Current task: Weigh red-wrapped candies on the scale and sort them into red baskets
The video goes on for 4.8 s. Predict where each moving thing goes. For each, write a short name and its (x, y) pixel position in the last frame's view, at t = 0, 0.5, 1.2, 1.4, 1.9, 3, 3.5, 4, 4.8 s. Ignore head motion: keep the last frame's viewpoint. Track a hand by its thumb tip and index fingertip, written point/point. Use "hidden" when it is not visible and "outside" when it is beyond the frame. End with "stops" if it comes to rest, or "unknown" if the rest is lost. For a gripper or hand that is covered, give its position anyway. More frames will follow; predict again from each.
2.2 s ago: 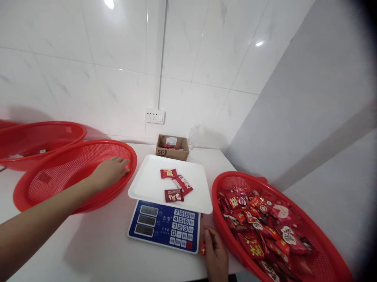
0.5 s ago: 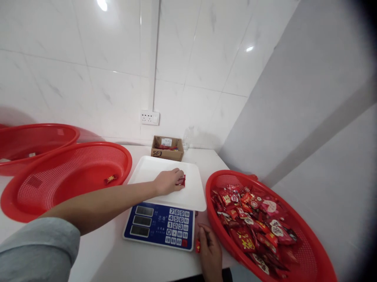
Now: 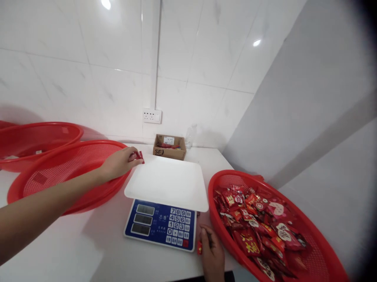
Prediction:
red perforated plastic basket: (72, 175) (76, 176) (103, 153) stops
bunch of three red candy packets: (137, 157) (117, 158) stops
small orange-red candy: (200, 248) (200, 248) (198, 245) (197, 247) (164, 170) stops
dark red rectangular candy bar: hidden hidden hidden hidden hidden (227, 195) (165, 179) stops
left hand: (143, 159)/(135, 161) (109, 195)/(115, 181) (123, 175)/(128, 167) (130, 189)/(131, 177) (133, 196)/(135, 183) (134, 199)/(139, 189) stops
right hand: (203, 230)/(199, 227) (202, 229)/(200, 228) (202, 230)/(200, 228) (202, 226)/(199, 222) (187, 190)/(193, 173) (232, 204)/(235, 190) (196, 188)/(201, 169) (219, 211)/(217, 198) (228, 196)/(227, 187)

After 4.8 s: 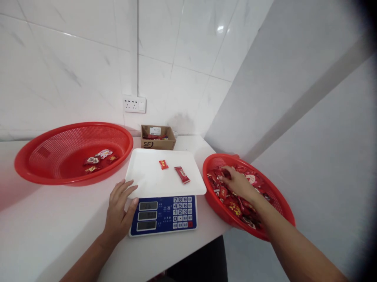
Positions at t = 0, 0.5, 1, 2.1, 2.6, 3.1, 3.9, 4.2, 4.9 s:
bunch of red packets with white and gold print: (226, 173) (177, 172) (171, 175) (164, 180) (160, 181) (170, 181) stops
red candy with white label: hidden hidden hidden hidden hidden hidden hidden (222, 174) (149, 174)
right hand: (221, 177)/(218, 170) (175, 171)/(178, 170) (175, 170)/(170, 162) (179, 176)/(176, 165) (158, 186)/(157, 173) (215, 179)/(213, 169) (232, 186)/(223, 182) (223, 167)/(218, 162) (182, 155)/(179, 150)

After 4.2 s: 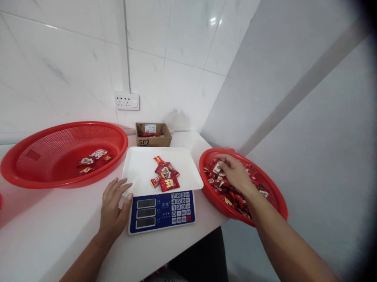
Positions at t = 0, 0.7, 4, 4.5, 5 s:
red perforated plastic basket: (66, 154) (66, 154) outside outside outside
red candy with white label: (218, 168) (145, 172) (145, 172) (145, 172) (148, 171)
left hand: (129, 195)/(131, 185) (128, 195)/(130, 185) (3, 173)/(24, 164) (83, 156)/(75, 141) (164, 182)/(164, 165)
right hand: (218, 161)/(214, 156) (178, 152)/(174, 146) (201, 207)/(197, 203) stops

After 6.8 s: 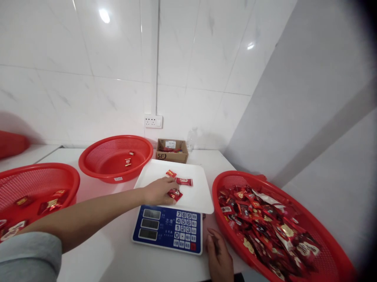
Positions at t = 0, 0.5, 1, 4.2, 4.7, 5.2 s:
bunch of red packets with white and gold print: (174, 193) (147, 163) (115, 169) stops
left hand: (174, 203)/(180, 193) (149, 166)/(151, 163) (162, 172)/(162, 164) (138, 174)/(141, 165) (130, 183)/(133, 173) (132, 182)/(136, 177)
right hand: (209, 236)/(207, 230) (209, 237)/(206, 231) (208, 237)/(206, 231) (240, 253)/(231, 240) (244, 239)/(232, 217) (243, 220)/(238, 209)

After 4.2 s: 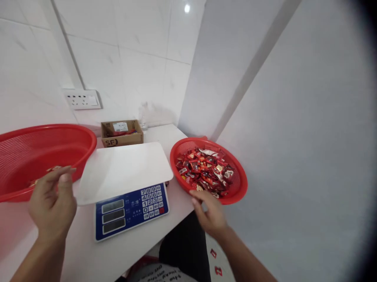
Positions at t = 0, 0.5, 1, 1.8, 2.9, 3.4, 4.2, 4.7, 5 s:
bunch of red snack packets with cartoon print: hidden hidden (196, 170) (187, 164) (132, 173) (123, 177) stops
bunch of red candies with white labels: hidden hidden hidden hidden hidden hidden (186, 173) (166, 153) (151, 154)
left hand: (69, 177)/(73, 165) (64, 191)/(67, 178) (68, 189)/(74, 180) (70, 190)/(75, 182) (69, 190)/(75, 182) (69, 190)/(75, 182) (73, 190)/(80, 183) stops
right hand: (193, 199)/(187, 194) (196, 187)/(188, 176) (194, 175)/(191, 169) (196, 159)/(192, 159) (140, 165)/(143, 153) (167, 152)/(164, 142) (183, 178)/(178, 177) (159, 157)/(157, 154) (145, 156)/(143, 152)

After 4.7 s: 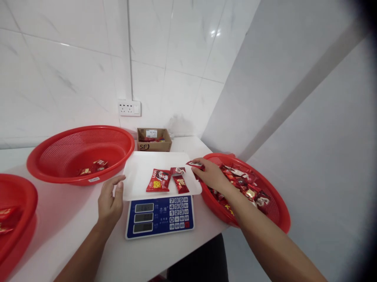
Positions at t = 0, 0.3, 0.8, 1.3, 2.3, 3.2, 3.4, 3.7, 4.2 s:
bunch of red snack packets with cartoon print: (166, 180) (166, 180) (166, 180) (166, 180) (166, 180) (163, 180) (169, 178) (164, 177) (153, 174)
bunch of red candies with white labels: (196, 164) (181, 162) (178, 181) (177, 184) (166, 183) (166, 183) (167, 182) hidden hidden
left hand: (121, 183)/(124, 178) (120, 183)/(123, 178) (120, 183)/(124, 177) (120, 183)/(124, 178) (119, 183)/(123, 178) (155, 188)/(155, 182) (169, 185)/(166, 174) (193, 194)/(191, 173) (192, 188)/(192, 174)
right hand: (193, 167)/(190, 163) (179, 164)/(177, 159) (179, 183)/(175, 174) (182, 186)/(181, 172) (190, 193)/(185, 184) (201, 209)/(196, 208) (201, 210)/(195, 209) stops

